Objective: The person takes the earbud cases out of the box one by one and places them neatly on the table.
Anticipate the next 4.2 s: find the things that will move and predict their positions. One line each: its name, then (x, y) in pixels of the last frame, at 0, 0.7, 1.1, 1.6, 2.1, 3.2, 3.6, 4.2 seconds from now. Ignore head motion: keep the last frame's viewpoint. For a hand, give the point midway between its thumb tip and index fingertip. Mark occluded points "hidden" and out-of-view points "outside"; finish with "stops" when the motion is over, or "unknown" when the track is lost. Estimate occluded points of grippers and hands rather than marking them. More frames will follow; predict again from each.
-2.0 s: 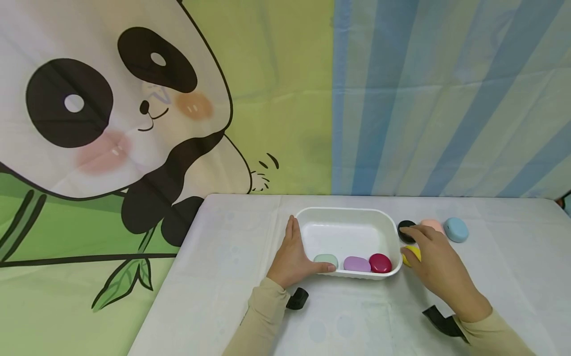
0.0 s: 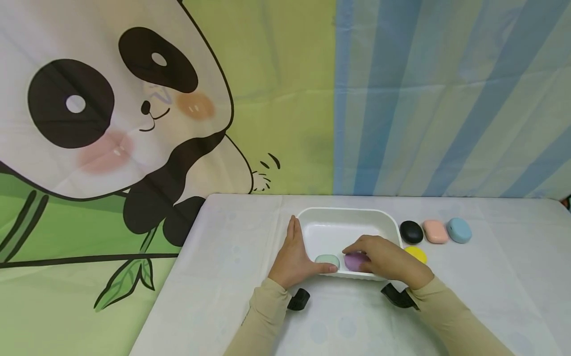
purple earbud case: (356, 262) (356, 258) (359, 253) (367, 247) (376, 242) (406, 243) (421, 247) (437, 255)
right hand: (350, 261) (351, 259) (353, 254) (364, 248) (371, 243) (402, 245) (415, 248) (431, 255)

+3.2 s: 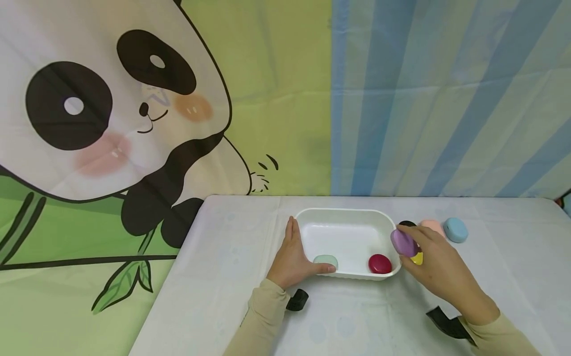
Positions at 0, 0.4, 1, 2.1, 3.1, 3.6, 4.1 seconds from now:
purple earbud case: (403, 242) (418, 247) (434, 254) stops
right hand: (400, 245) (412, 248) (428, 254) (433, 253) (391, 246) (374, 251) (372, 255)

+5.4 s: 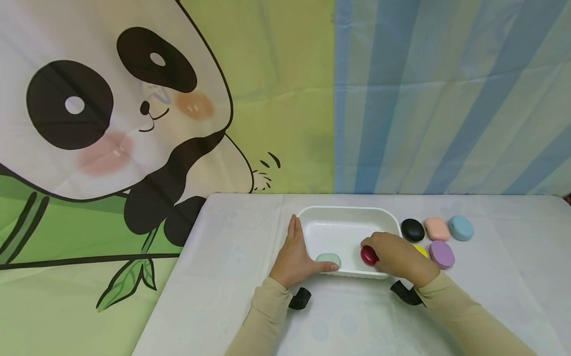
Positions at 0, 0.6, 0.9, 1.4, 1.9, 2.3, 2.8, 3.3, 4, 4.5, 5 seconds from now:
dark red earbud case: (370, 255) (370, 246) (374, 246) (382, 242) (396, 238) (410, 239) (429, 242) (450, 248) (466, 253) stops
right hand: (368, 259) (366, 249) (371, 249) (378, 244) (393, 242) (406, 242) (426, 247) (447, 254) (465, 255) stops

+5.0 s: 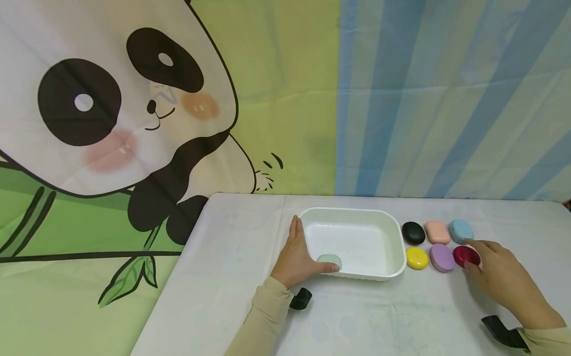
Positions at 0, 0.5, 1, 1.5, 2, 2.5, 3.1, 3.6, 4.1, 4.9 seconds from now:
mint green earbud case: (329, 260) (329, 260) (329, 260) (329, 260) (329, 260) (329, 260) (328, 259) (329, 257) (334, 254) (356, 242)
right hand: (466, 256) (442, 244) (404, 241) (369, 240) (351, 246) (335, 253) (323, 262) (323, 260) (332, 256) (353, 242)

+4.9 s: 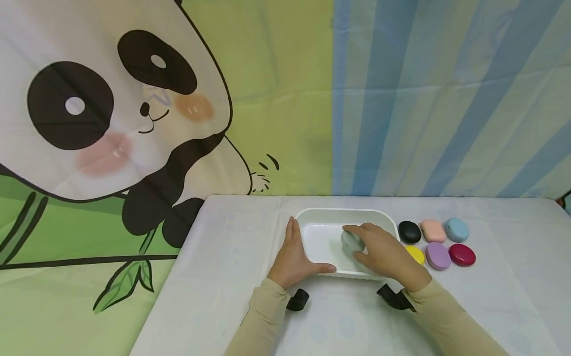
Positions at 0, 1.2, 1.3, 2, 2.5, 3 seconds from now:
mint green earbud case: (352, 242) (394, 243) (398, 245) (417, 258) (419, 272) (418, 280)
right hand: (349, 242) (390, 246) (393, 247) (414, 261) (416, 273) (413, 282)

